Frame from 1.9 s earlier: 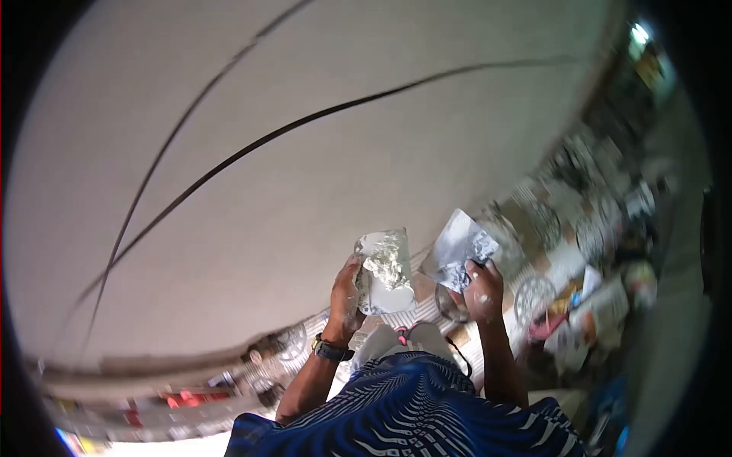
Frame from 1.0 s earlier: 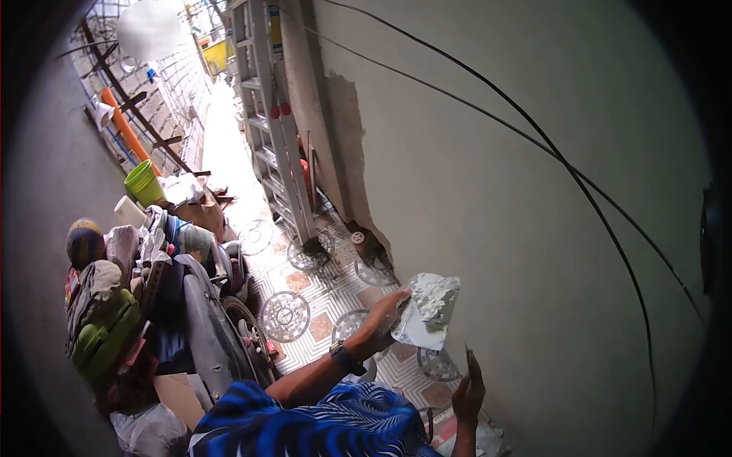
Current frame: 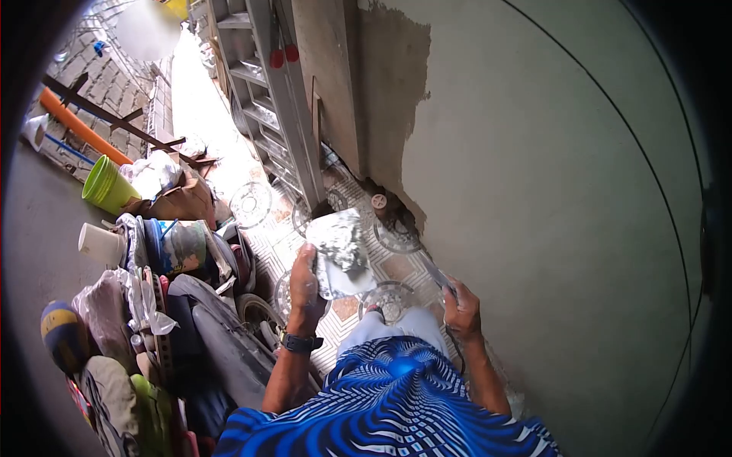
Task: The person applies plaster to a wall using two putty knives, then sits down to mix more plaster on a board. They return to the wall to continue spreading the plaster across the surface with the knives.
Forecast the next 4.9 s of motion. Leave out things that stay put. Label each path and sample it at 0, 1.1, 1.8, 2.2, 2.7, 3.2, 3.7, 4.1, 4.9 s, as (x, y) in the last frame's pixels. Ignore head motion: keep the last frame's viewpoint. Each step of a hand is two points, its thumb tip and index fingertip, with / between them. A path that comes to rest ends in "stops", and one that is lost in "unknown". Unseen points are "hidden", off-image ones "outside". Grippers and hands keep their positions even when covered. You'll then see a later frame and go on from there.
putty knife with rounded corners: (340, 254) (285, 109) (288, 88) (302, 89) (305, 80) (294, 83) (285, 85) (280, 90) (295, 110)
wide putty knife with dark grip: (437, 274) (312, 87) (280, 65) (300, 66) (339, 55) (341, 49) (369, 50) (359, 87) (384, 167)
left hand: (310, 246)/(326, 238) (268, 99)/(278, 101) (285, 78)/(297, 80) (303, 79)/(313, 82) (299, 71)/(310, 74) (286, 76)/(299, 77) (278, 78)/(291, 79) (274, 82)/(285, 85) (287, 101)/(298, 105)
right hand: (448, 291)/(446, 278) (327, 96)/(314, 83) (285, 70)/(277, 63) (308, 71)/(295, 64) (342, 51)/(346, 56) (341, 50)/(351, 49) (369, 51)/(380, 49) (364, 88)/(374, 86) (387, 168)/(386, 169)

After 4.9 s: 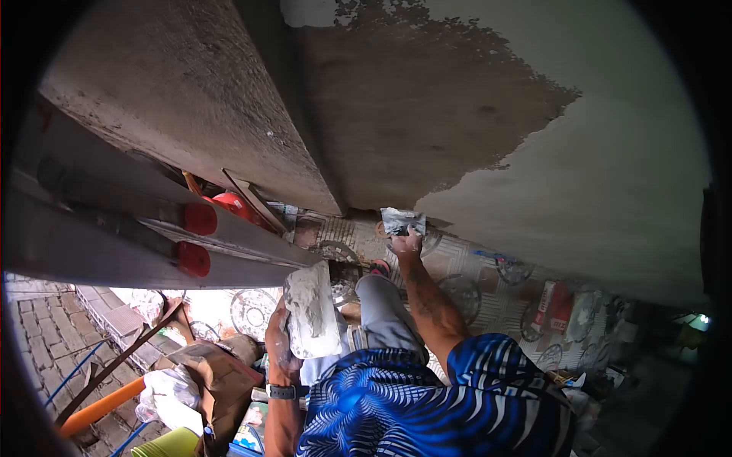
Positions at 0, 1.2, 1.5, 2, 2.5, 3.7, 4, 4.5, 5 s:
putty knife with rounded corners: (311, 311) (324, 295) (318, 298) (306, 313) (307, 298) (300, 310) (295, 277) (311, 267) (296, 279)
wide putty knife with dark grip: (403, 222) (396, 212) (401, 208) (407, 199) (402, 223) (429, 191) (445, 192) (309, 288) (313, 318)
left hand: (283, 309)/(297, 291) (300, 286)/(311, 277) (295, 289)/(305, 281) (279, 301)/(288, 291) (282, 284)/(296, 277) (272, 293)/(288, 283) (259, 255)/(279, 246) (280, 235)/(302, 229) (271, 245)/(296, 247)
right hand: (410, 224)/(406, 221) (401, 214)/(402, 213) (405, 208)/(406, 206) (412, 197)/(414, 193) (412, 226)/(409, 222) (439, 189)/(438, 187) (460, 211)/(458, 195) (326, 337)/(287, 306) (331, 356)/(300, 327)

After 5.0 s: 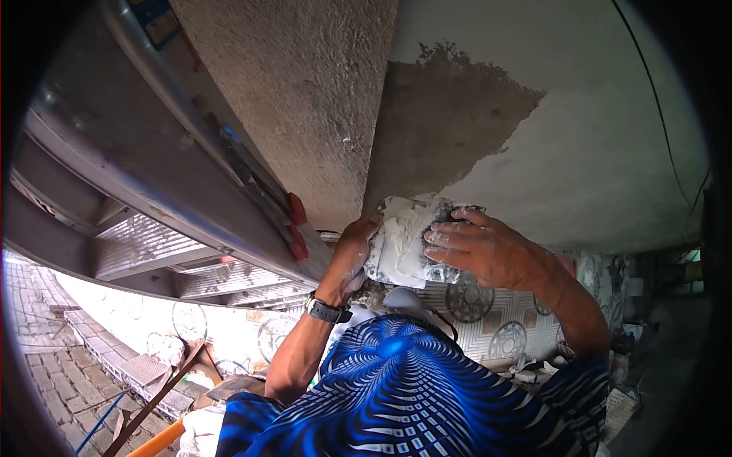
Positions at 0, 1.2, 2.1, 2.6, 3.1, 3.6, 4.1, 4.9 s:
putty knife with rounded corners: (398, 241) (382, 247) (361, 288) (359, 301) (364, 296) (365, 286) (376, 276) (376, 278)
wide putty knife with dark grip: (444, 240) (450, 214) (387, 221) (389, 208) (394, 196) (406, 175) (401, 231) (408, 199)
left hand: (377, 218)/(392, 219) (359, 236)/(368, 229) (343, 281)/(346, 282) (338, 294)/(341, 294) (341, 285)/(347, 284) (344, 274)/(347, 271) (358, 270)/(356, 268) (355, 266)/(356, 264)
right hand: (461, 261)/(434, 252) (464, 215)/(452, 205) (392, 222)/(390, 223) (393, 208)/(394, 206) (399, 194)/(402, 191) (420, 177)/(419, 172) (406, 229)/(405, 231) (412, 202)/(413, 200)

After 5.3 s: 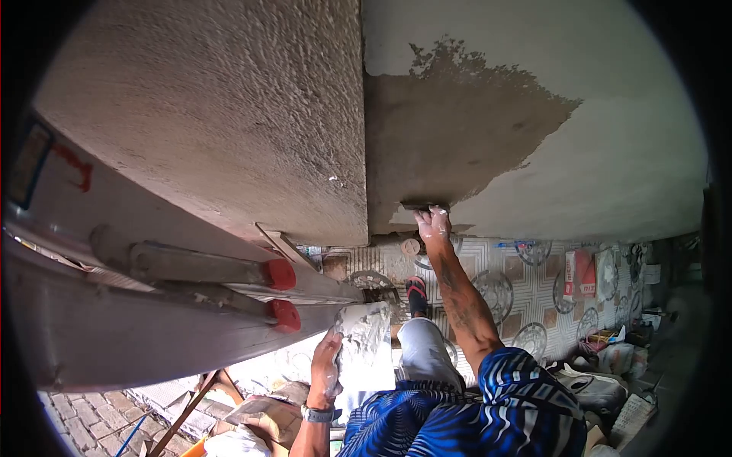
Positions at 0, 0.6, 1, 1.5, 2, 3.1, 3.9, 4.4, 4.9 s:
putty knife with rounded corners: (364, 346) (367, 282) (398, 261) (429, 297) (424, 304) (417, 303) (393, 220) (401, 228) (405, 248)
wide putty knife with dark grip: (424, 206) (471, 196) (451, 311) (446, 311) (442, 315) (466, 294) (509, 266) (507, 259) (504, 254)
left hand: (336, 337)/(343, 326) (330, 272)/(340, 260) (373, 275)/(375, 252) (402, 322)/(412, 292) (386, 343)/(415, 309) (386, 324)/(412, 300) (391, 226)/(388, 222) (400, 231)/(397, 229) (403, 261)/(400, 256)
right hand: (430, 206)/(431, 203) (495, 202)/(489, 191) (488, 313)/(482, 303) (462, 314)/(460, 295) (470, 318)/(459, 304) (493, 300)/(479, 278) (533, 267)/(523, 248) (534, 261)/(526, 251) (528, 255)/(516, 240)

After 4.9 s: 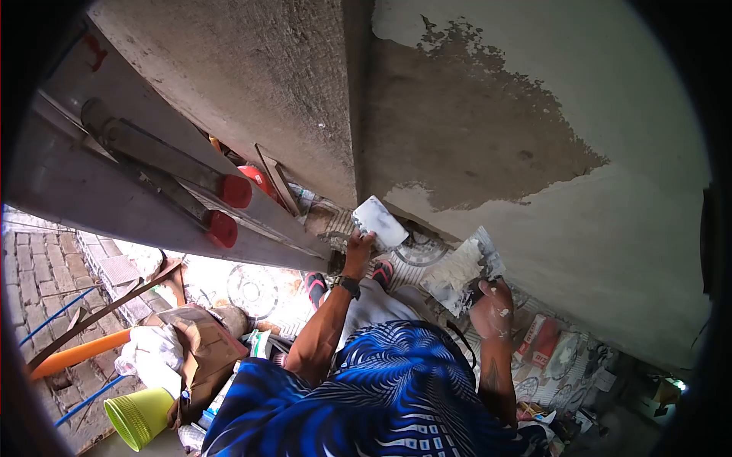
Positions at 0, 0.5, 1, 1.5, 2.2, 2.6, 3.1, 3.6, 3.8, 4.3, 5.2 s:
putty knife with rounded corners: (379, 224) (340, 258) (309, 267) (317, 262) (310, 268) (300, 279) (300, 281) (292, 276) (292, 275) (291, 272) (303, 267)
wide putty knife with dark grip: (463, 272) (418, 250) (386, 224) (401, 230) (421, 234) (422, 223) (432, 210) (446, 195) (461, 186) (505, 150) (450, 232)
left hand: (371, 235)/(371, 230) (332, 262)/(328, 252) (302, 273)/(304, 263) (309, 268)/(310, 257) (301, 274)/(303, 262) (292, 284)/(293, 276) (289, 287)/(290, 281) (283, 280)/(287, 271) (281, 279)/(287, 267) (277, 277)/(279, 274) (290, 271)/(295, 263)
right hand: (487, 286)/(483, 264) (438, 259)/(430, 248) (395, 230)/(392, 217) (413, 246)/(415, 228) (422, 237)/(419, 234) (428, 227)/(425, 225) (437, 213)/(439, 211) (458, 204)/(460, 197) (477, 194)/(478, 187) (542, 156)/(533, 147) (471, 255)/(473, 238)

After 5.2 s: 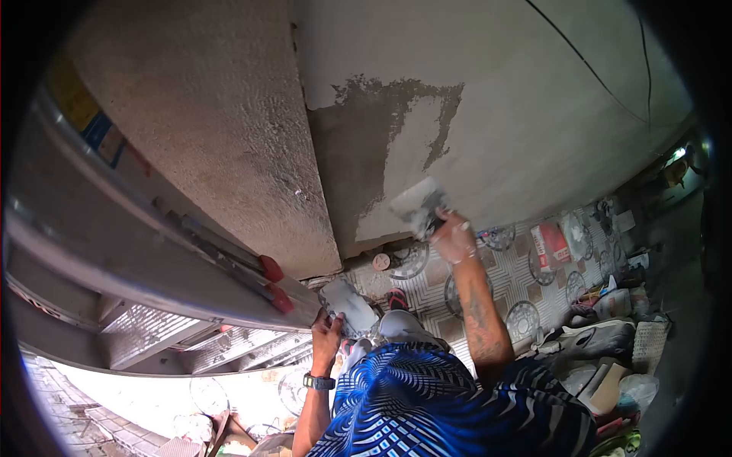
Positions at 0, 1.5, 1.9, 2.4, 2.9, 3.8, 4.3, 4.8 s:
putty knife with rounded corners: (348, 308) (346, 302) (350, 297) (351, 296) (353, 294) (355, 264) (365, 248) (366, 252)
wide putty knife with dark grip: (420, 207) (426, 138) (446, 77) (412, 217) (394, 182) (449, 152) (389, 281) (423, 250)
left hand: (342, 317)/(340, 310) (340, 310)/(336, 304) (342, 308)/(338, 297) (343, 305)/(339, 297) (348, 304)/(346, 302) (334, 271)/(335, 251) (354, 258)/(361, 246) (349, 253)/(351, 233)
right hand: (442, 208)/(435, 199) (445, 126)/(439, 124) (462, 62)/(457, 64) (421, 212)/(414, 208) (409, 172)/(404, 174) (476, 162)/(456, 137) (409, 299)/(375, 284) (442, 254)/(415, 237)

